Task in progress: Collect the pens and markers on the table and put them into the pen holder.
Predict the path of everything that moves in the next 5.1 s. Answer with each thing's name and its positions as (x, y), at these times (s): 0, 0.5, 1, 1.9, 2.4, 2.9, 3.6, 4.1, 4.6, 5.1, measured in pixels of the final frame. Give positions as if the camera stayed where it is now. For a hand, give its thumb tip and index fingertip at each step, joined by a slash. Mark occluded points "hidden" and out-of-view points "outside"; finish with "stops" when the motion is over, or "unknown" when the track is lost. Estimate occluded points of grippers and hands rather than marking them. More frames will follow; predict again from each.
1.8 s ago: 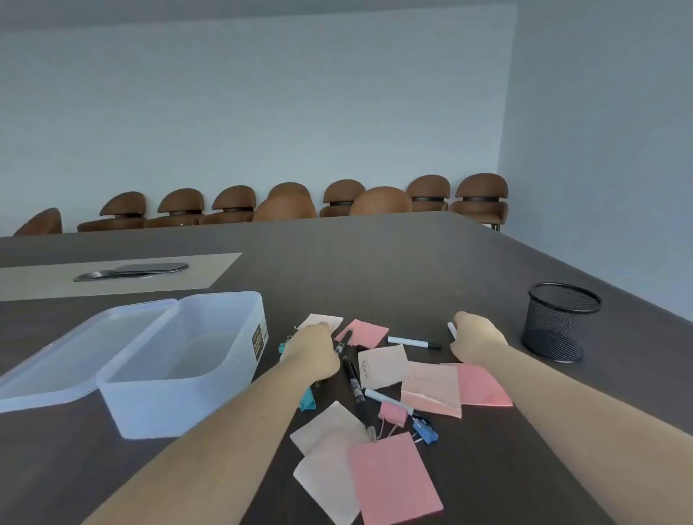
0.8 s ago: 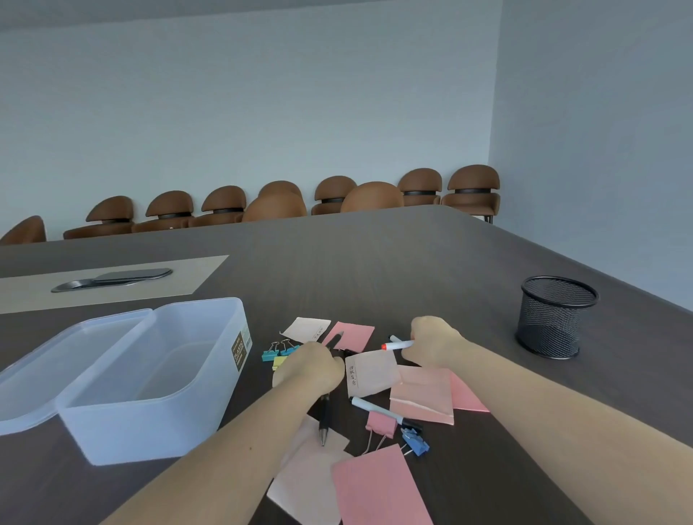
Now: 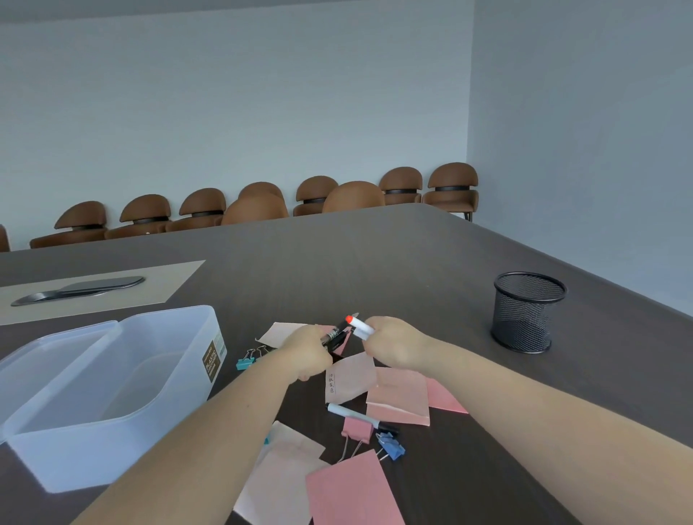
bunch of black pens: (334, 337) (343, 352) (335, 333) (246, 299) (236, 297) (243, 298) (281, 309) (286, 301) (298, 298) (298, 314)
bunch of white markers: (362, 327) (353, 380) (356, 350) (253, 404) (248, 412) (270, 387) (322, 324) (334, 326) (369, 301) (368, 321)
left hand: (318, 359)/(329, 354) (328, 361)/(327, 356) (320, 354)/(319, 343) (268, 301)/(260, 316) (262, 298)/(249, 314) (265, 299)/(253, 318) (306, 309)/(300, 328) (313, 298)/(306, 317) (317, 296)/(317, 314) (318, 304)/(312, 311)
right hand: (374, 343)/(370, 345) (358, 420)/(367, 400) (357, 368)/(368, 365) (248, 406)/(261, 395) (267, 405)/(264, 397) (285, 382)/(291, 384) (317, 340)/(315, 353) (326, 356)/(334, 360) (365, 316)/(361, 313) (343, 319)/(362, 321)

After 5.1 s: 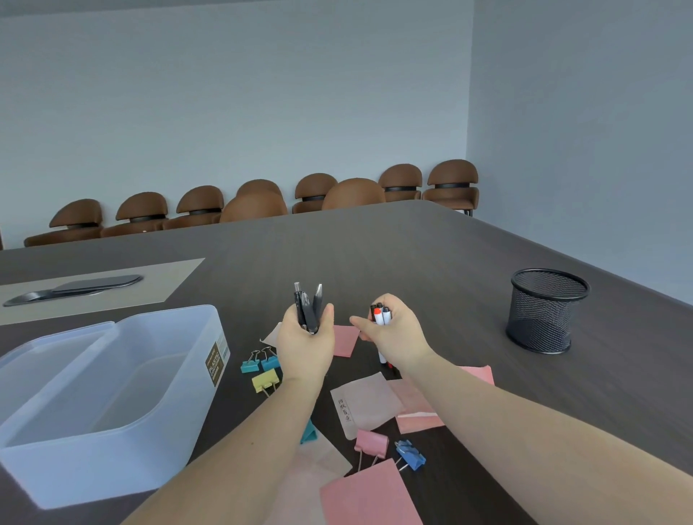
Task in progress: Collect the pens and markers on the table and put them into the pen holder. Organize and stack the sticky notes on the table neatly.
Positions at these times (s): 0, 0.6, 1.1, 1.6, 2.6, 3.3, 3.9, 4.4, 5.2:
bunch of black pens: (307, 314) (321, 306) (443, 227) (533, 211) (534, 297) stops
bunch of white markers: (381, 322) (390, 319) (525, 245) (591, 240) (552, 299) stops
stack of pale pink sticky notes: (365, 403) (365, 403) (365, 403) (365, 403) (365, 403) (365, 403) (360, 391) (289, 403) (288, 476)
bunch of peach and pink sticky notes: (420, 406) (420, 406) (420, 406) (420, 406) (420, 406) (420, 406) (439, 379) (427, 365) (402, 413)
left hand: (327, 303)/(321, 311) (337, 292)/(335, 307) (460, 210)/(448, 235) (551, 195)/(531, 216) (452, 247)/(448, 244) (354, 386)/(342, 394) (368, 388)/(356, 381) (297, 407)/(298, 398) (313, 490)/(277, 446)
right hand: (354, 319)/(374, 321) (357, 311)/(390, 321) (479, 219)/(511, 241) (552, 214)/(563, 227) (502, 233)/(501, 236) (451, 416)/(440, 354) (448, 418)/(455, 383) (445, 379)/(439, 372) (389, 427)/(421, 406)

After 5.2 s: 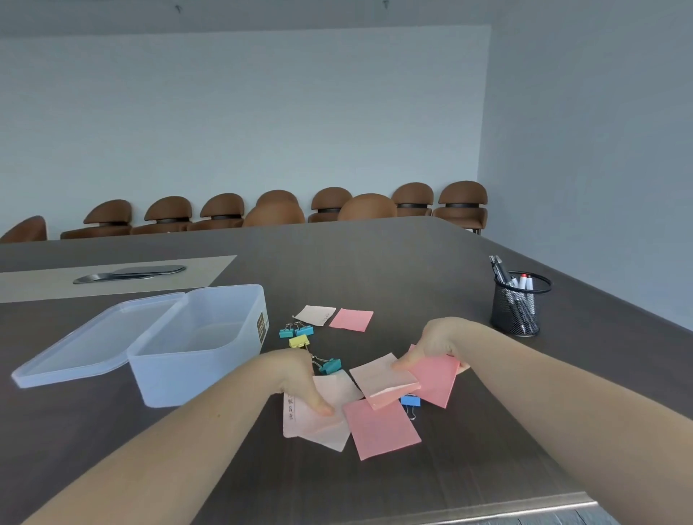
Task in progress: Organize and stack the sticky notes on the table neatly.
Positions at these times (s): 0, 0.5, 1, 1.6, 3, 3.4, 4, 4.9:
stack of pale pink sticky notes: (315, 408) (307, 371) (310, 314) (360, 415) (315, 300) (325, 317) stops
bunch of peach and pink sticky notes: (403, 378) (402, 357) (426, 339) (420, 345) (382, 310) (361, 323) (360, 323) (370, 319)
left hand: (337, 406)/(309, 384) (310, 356)/(306, 358) (298, 297)/(299, 304) (390, 397)/(341, 366) (318, 289)/(301, 291) (331, 306)/(310, 306) (329, 317)/(303, 306) (330, 322)/(312, 316)
right hand: (393, 371)/(418, 363) (395, 351)/(406, 338) (429, 332)/(429, 318) (422, 338)/(425, 328) (385, 305)/(384, 302) (360, 314)/(369, 308) (363, 315)/(370, 297) (371, 314)/(377, 298)

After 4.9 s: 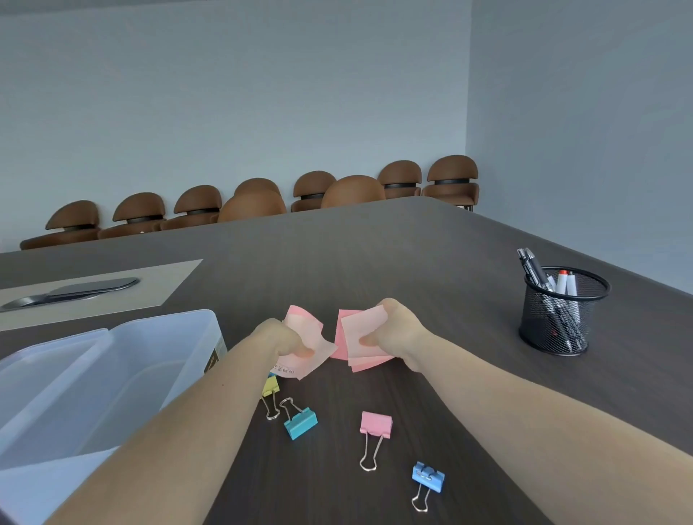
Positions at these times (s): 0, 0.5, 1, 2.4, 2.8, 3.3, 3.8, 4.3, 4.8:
stack of pale pink sticky notes: (302, 344) (331, 323) (367, 352) (363, 347) (363, 352) (373, 355) (365, 356) (355, 342) (351, 328)
bunch of peach and pink sticky notes: (363, 338) (369, 322) hidden hidden hidden hidden hidden hidden hidden
left hand: (311, 349)/(287, 341) (356, 316)/(349, 295) (379, 316)/(346, 310) (355, 335)/(345, 306) (335, 316)/(335, 315) (352, 314)/(365, 318) (357, 336)/(355, 328) (334, 347)/(341, 322) (329, 342)/(344, 312)
right hand: (364, 336)/(370, 313) (366, 320)/(374, 304) (367, 338)/(384, 301) (382, 348)/(379, 299) (375, 351)/(368, 304) (387, 309)/(385, 315) (357, 322)/(368, 321) (390, 345)/(371, 316) (387, 341)/(372, 327)

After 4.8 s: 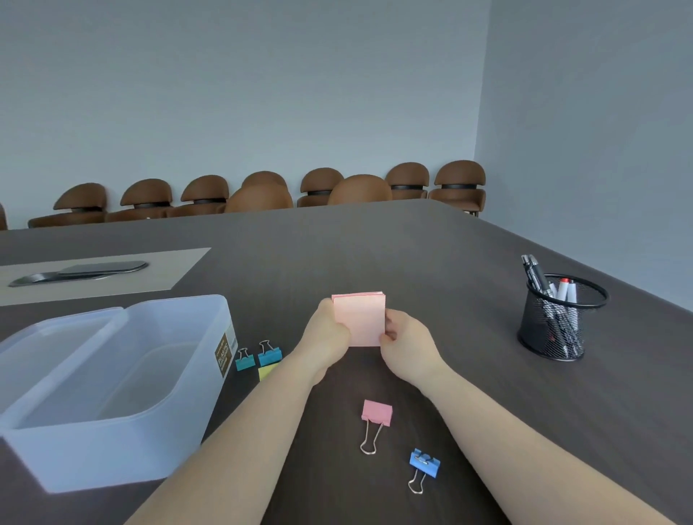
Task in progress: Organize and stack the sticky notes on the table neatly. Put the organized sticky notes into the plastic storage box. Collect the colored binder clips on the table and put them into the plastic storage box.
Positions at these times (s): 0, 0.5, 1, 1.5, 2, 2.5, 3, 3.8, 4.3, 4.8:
stack of pale pink sticky notes: (360, 319) (235, 288) (163, 354) (175, 363) (170, 366) (158, 363) stops
teal and yellow binder clips: (263, 364) (263, 364) (263, 364) (263, 364) (263, 364) (263, 364) (263, 364) (263, 364) (255, 366) (272, 352)
pink and blue binder clips: (398, 436) (398, 436) (398, 436) (398, 436) (398, 436) (398, 436) (398, 436) (369, 410) (369, 385) hidden
left hand: (335, 333)/(350, 306) (197, 289)/(206, 265) (128, 332)/(137, 336) (148, 341)/(158, 332) (180, 371)/(173, 357) (183, 328)/(185, 325) (249, 354)/(238, 354) (302, 405)/(291, 400) (266, 384)/(265, 345) (302, 358)/(253, 326)
right hand: (391, 336)/(377, 322) (328, 307)/(315, 321) (262, 325)/(256, 333) (249, 334)/(244, 341) (252, 338)/(244, 344) (277, 328)/(272, 338) (317, 372)/(308, 380) (342, 422)/(351, 401) (355, 381)/(378, 382) (355, 362)/(369, 367)

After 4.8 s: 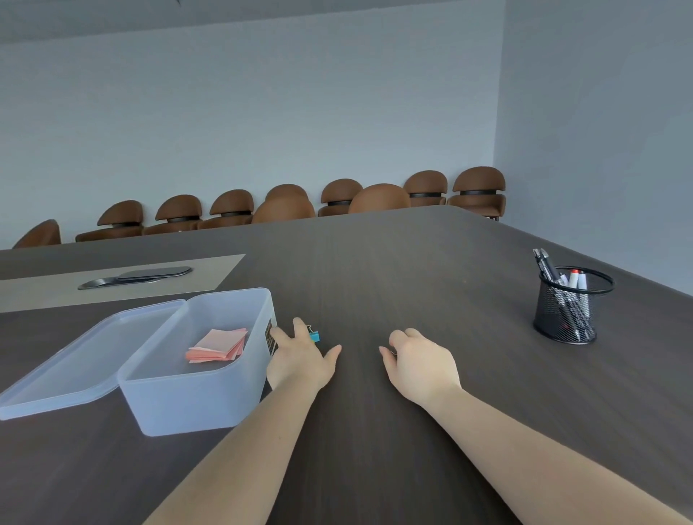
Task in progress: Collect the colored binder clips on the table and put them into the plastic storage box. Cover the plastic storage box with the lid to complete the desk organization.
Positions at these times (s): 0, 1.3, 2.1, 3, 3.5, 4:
teal and yellow binder clips: (311, 338) (318, 342) (308, 318) (213, 362) stops
pink and blue binder clips: hidden (337, 348) (338, 334) hidden hidden hidden
translucent plastic box lid: (87, 357) (87, 357) (87, 357) (87, 357) (90, 352) (103, 301)
left hand: (337, 341)/(294, 315) (318, 339)/(302, 335) (310, 320)/(302, 318) (167, 349)/(169, 356) (102, 363)/(101, 406) (69, 357)/(64, 344)
right hand: (385, 343)/(396, 349) (333, 342)/(311, 315) (327, 345)/(331, 337) (204, 338)/(203, 349) (239, 348)/(246, 325) (258, 349)/(271, 344)

